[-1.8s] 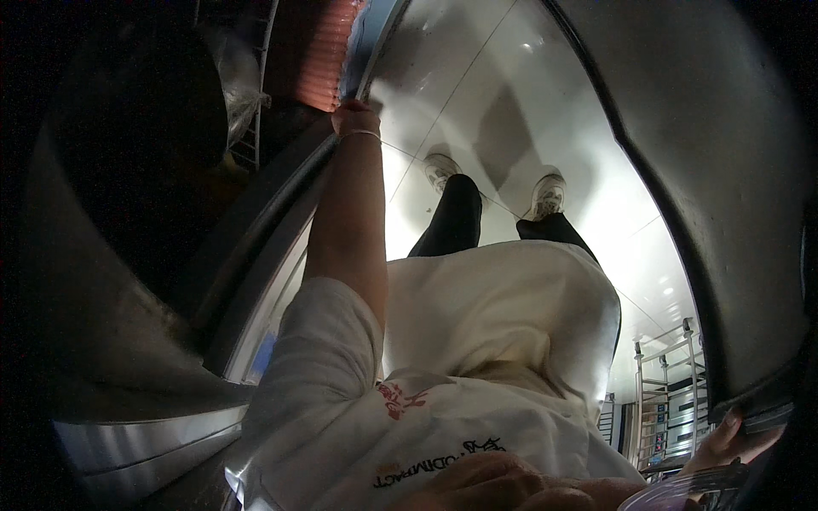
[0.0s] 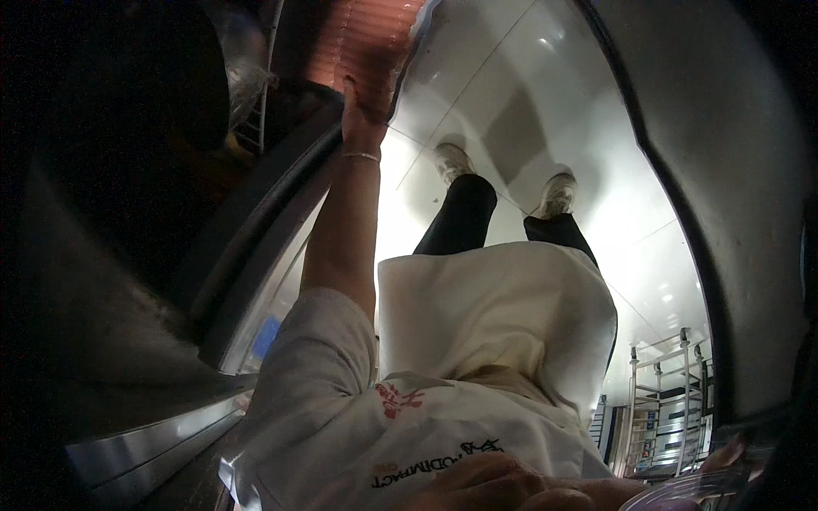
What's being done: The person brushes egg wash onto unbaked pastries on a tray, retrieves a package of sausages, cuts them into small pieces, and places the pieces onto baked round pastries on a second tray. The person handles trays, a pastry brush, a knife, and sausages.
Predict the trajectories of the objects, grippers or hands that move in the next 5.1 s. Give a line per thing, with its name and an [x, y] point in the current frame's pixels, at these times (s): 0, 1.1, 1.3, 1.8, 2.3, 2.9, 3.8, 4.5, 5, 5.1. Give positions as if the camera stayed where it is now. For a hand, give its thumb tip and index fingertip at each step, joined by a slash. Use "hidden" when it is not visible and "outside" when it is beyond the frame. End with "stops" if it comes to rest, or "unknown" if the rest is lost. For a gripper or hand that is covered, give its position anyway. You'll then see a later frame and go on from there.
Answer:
plastic package of sausages: [358, 45] [442, 277] [387, 312] [367, 353] [341, 426] [388, 421] outside hidden hidden hidden
steel refrigerator door: [722, 192] [784, 146] [679, 209] hidden hidden hidden hidden hidden hidden hidden
black tray of round baked pastries: hidden [134, 360] [134, 360] [134, 360] [134, 360] [134, 360] [134, 360] [134, 360] [134, 360] [158, 332]
left hand: [344, 80]/[369, 65] [423, 327]/[413, 297] [395, 352]/[378, 331] [382, 378]/[376, 372] [356, 413]/[360, 395] [420, 443]/[430, 423] outside unknown

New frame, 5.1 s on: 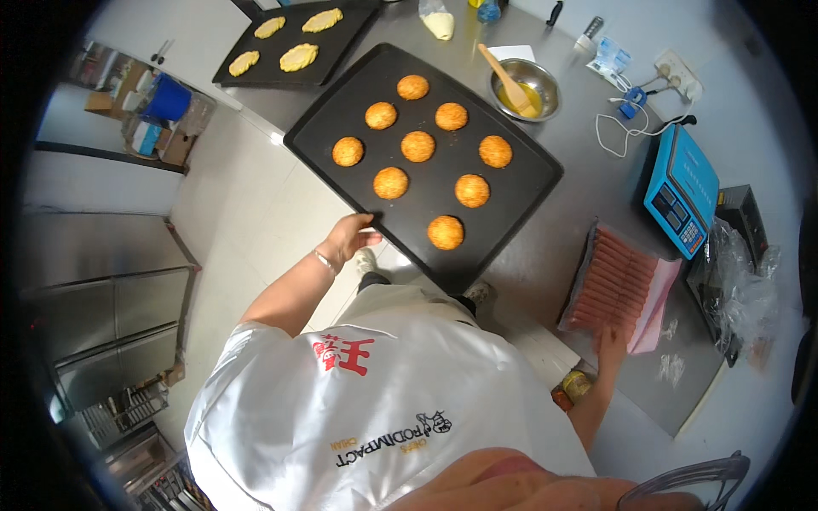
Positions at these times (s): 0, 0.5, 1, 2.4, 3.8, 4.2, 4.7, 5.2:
plastic package of sausages: [620, 289] [626, 283] [626, 283] [626, 283] [614, 296] [623, 283] [618, 282] [602, 282]
black tray of round baked pastries: [424, 162] [531, 174] stops
red-handled scissors: hidden hidden outside [283, 145] [594, 349] [624, 391] [578, 361] [590, 371]
left hand: [372, 221]/[379, 222] [337, 209]/[352, 207] [201, 190]/[205, 192] [258, 120]/[279, 128] [620, 238]/[623, 226] [576, 274]/[564, 275] [578, 264]/[558, 261] [570, 314]/[567, 310]
right hand: [604, 320]/[603, 323] [447, 125]/[459, 106] outside [246, 166]/[241, 159] [591, 338]/[597, 336] [618, 378]/[617, 379] [569, 355]/[562, 355] [584, 367]/[569, 372]

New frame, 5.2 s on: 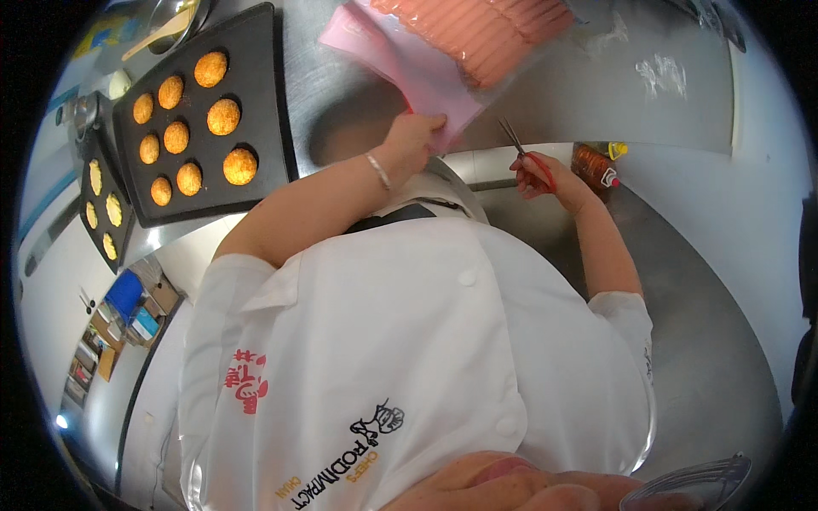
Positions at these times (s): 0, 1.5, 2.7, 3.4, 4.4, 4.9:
plastic package of sausages: [454, 45] [437, 36] [429, 22] [430, 19] [448, 7] [463, 9]
red-handled scissors: [528, 158] [459, 118] [602, 91] [622, 88] stops
left hand: [444, 113]/[445, 109] [400, 118]/[404, 116] [401, 76]/[404, 67] [394, 62]/[404, 37] [437, 60]/[432, 62] [295, 22]/[306, 19]
right hand: [520, 155]/[512, 170] [442, 102]/[443, 131] [540, 81]/[557, 59] [474, 36]/[483, 5] [453, 47]/[444, 12] [493, 56]/[480, 32]

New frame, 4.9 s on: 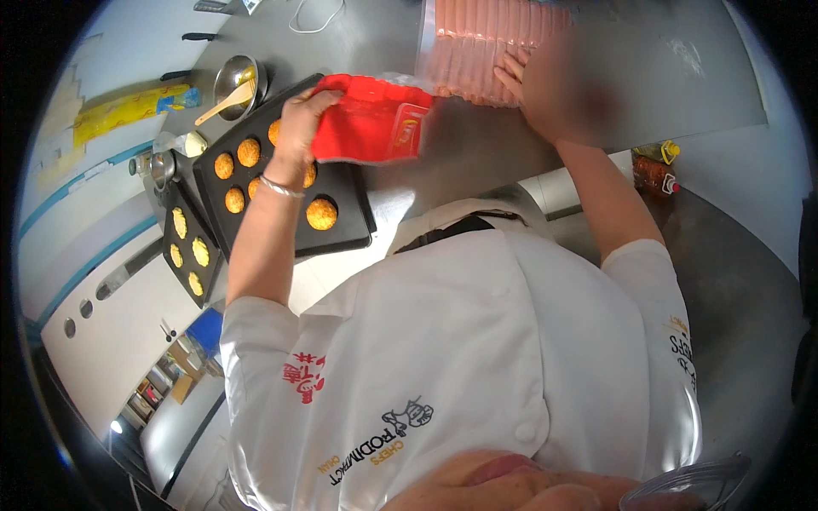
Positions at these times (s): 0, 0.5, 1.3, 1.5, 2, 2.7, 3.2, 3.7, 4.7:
plastic package of sausages: [479, 54] [491, 49] [511, 23] [515, 21] [514, 19] [521, 21] [528, 20] stops
small bunch of pink sausages: hidden hidden hidden hidden hidden hidden [592, 83] [583, 77] [429, 132]
left hand: [344, 94]/[353, 89] [437, 98]/[436, 79] [500, 100]/[493, 76] [506, 101]/[504, 74] [513, 104]/[515, 79] [525, 110]/[526, 80] [470, 127]/[472, 106] [478, 133]/[481, 116] [422, 158]/[416, 133]
right hand: [519, 89]/[501, 69] [526, 87]/[525, 59] [553, 53]/[563, 49] [551, 53]/[559, 50] [560, 44]/[564, 49] [570, 44]/[570, 46] [613, 89]/[615, 84] [577, 91]/[595, 77] [445, 126]/[432, 101]

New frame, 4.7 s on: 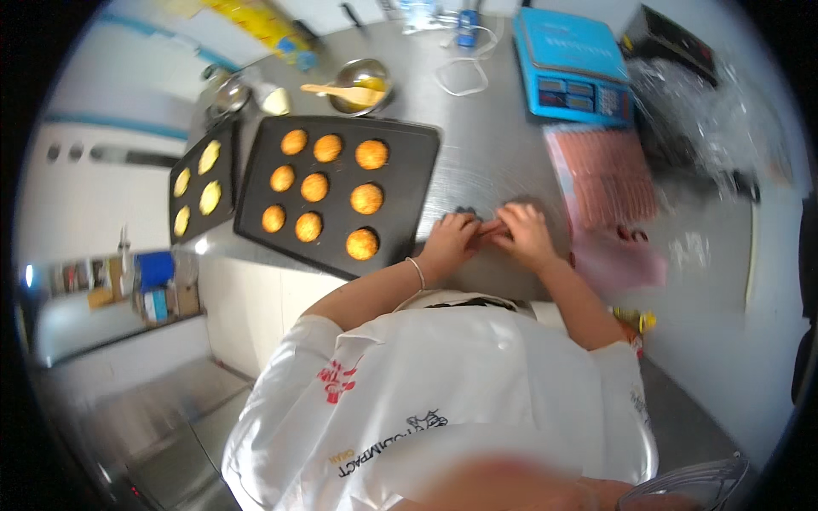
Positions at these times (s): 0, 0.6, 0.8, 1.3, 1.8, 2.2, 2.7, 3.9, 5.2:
steel cleaver: hidden hidden hidden [375, 7] [375, 7] [371, 7] hidden [616, 248] [499, 257]
single pink sausage: hidden hidden hidden hidden [511, 191] [511, 191] [511, 191] [504, 212] [483, 249]
left hand: [470, 248]/[477, 226] [481, 235]/[490, 227] [479, 234]/[487, 227] [462, 210]/[467, 186] [369, 21]/[354, 21] [372, 6]/[363, 13] outside [493, 222]/[493, 212] [469, 264]/[465, 255]
right hand: [504, 233]/[506, 209] [628, 235]/[633, 227] [624, 233]/[631, 228] [548, 195]/[549, 187] [529, 157]/[533, 158] [530, 167]/[536, 168] [525, 163]/[531, 160] [600, 298]/[596, 309] [520, 306]/[523, 294]

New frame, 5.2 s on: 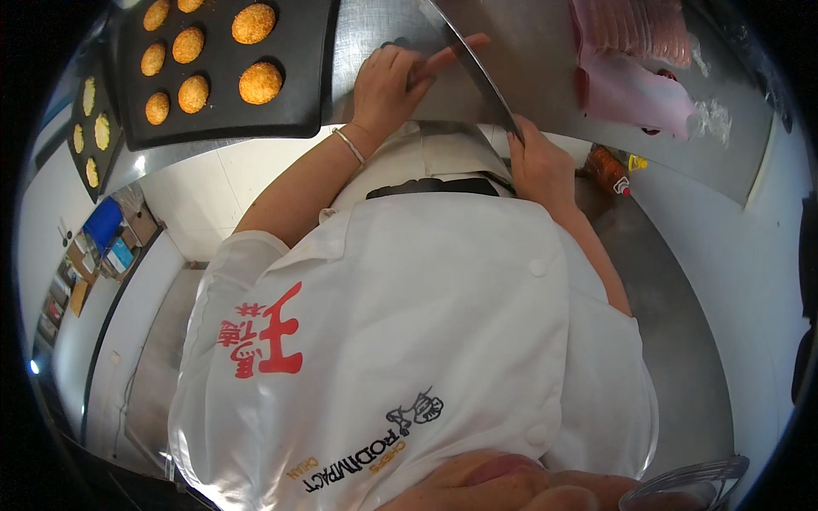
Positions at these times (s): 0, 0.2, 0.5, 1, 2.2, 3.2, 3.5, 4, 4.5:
steel cleaver: [476, 66] [476, 67] [478, 70] [473, 68] [507, 58] [436, 78] [430, 75] [399, 54] [529, 34]
single pink sausage: [447, 55] [448, 56] [446, 56] [448, 55] [432, 64] [435, 68] [435, 69] [424, 61] hidden
left hand: [427, 77]/[419, 64] [429, 77]/[421, 64] [430, 76]/[421, 64] [433, 73]/[424, 57] [431, 78]/[451, 70] [416, 97]/[430, 85] [415, 102]/[432, 90] [418, 101]/[439, 86] [453, 54]/[462, 40]
right hand: [510, 139]/[514, 121] [509, 138]/[512, 120] [510, 137]/[511, 119] [508, 137]/[512, 119] [530, 133]/[535, 124] [523, 140]/[525, 139] [513, 135]/[516, 133] [469, 101]/[482, 100] [560, 110]/[564, 99]

